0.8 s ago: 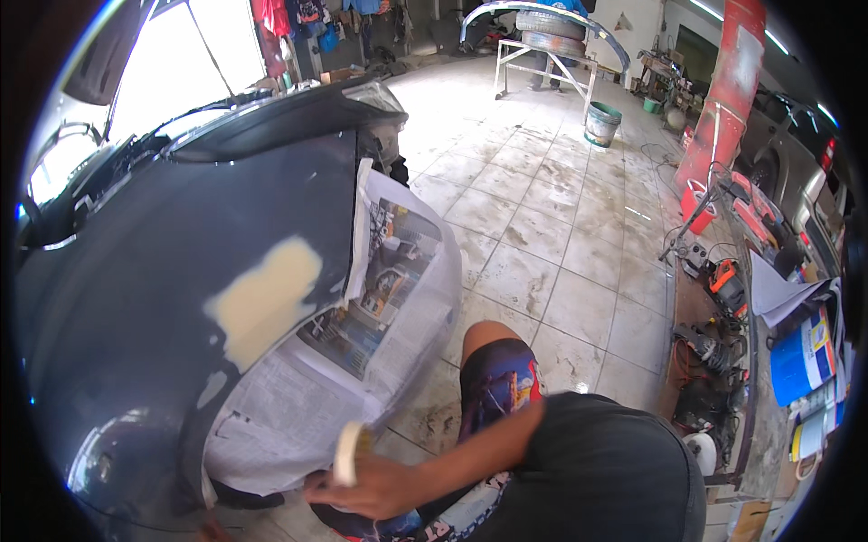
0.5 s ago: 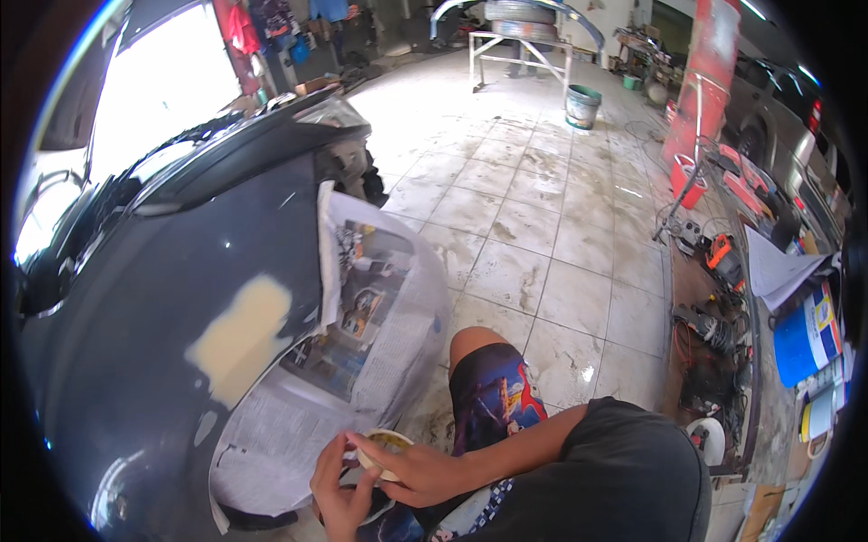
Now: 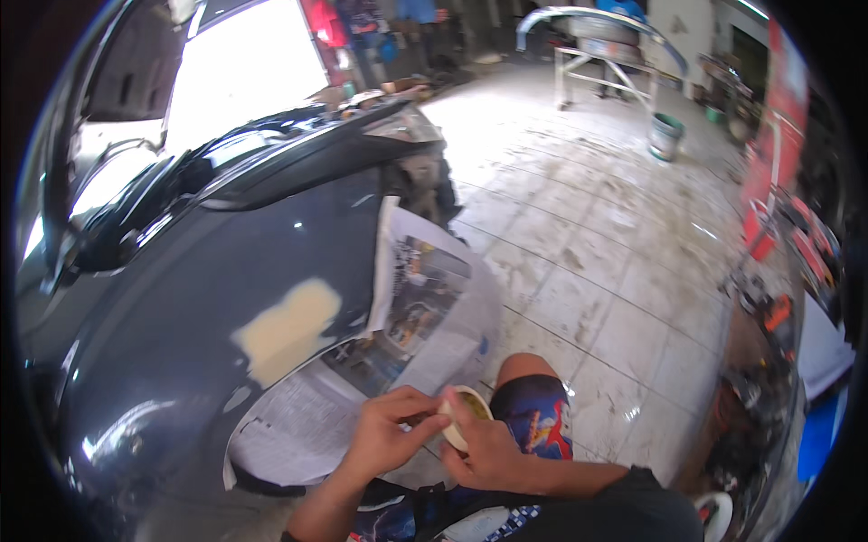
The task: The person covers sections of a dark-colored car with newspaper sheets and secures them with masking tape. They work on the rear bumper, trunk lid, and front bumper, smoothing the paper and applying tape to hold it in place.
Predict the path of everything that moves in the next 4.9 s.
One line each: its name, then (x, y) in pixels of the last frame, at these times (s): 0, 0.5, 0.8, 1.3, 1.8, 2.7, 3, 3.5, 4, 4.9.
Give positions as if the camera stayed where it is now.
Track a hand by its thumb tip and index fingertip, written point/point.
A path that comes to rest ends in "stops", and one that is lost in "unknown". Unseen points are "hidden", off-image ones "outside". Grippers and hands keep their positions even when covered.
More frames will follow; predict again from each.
roll of cream masking tape: (465, 416) (575, 304) (710, 177) (442, 367) (422, 362) (373, 375) (371, 375) (365, 373) (358, 372) (384, 395)
left hand: (440, 420)/(441, 399) (413, 342)/(415, 310) (380, 351)/(382, 317) (425, 375)/(425, 349) (397, 288)/(398, 279) (387, 192)/(390, 184) (381, 196)/(377, 193) (384, 195)/(380, 192) (386, 203)/(382, 183) (365, 317)/(375, 271)
right hand: (445, 446)/(452, 384) (561, 317)/(599, 258) (723, 136)/(723, 148) (430, 395)/(449, 315) (417, 382)/(435, 330) (363, 338)/(361, 354) (359, 335)/(357, 352) (356, 336)/(350, 348) (356, 333)/(347, 347) (386, 377)/(376, 359)

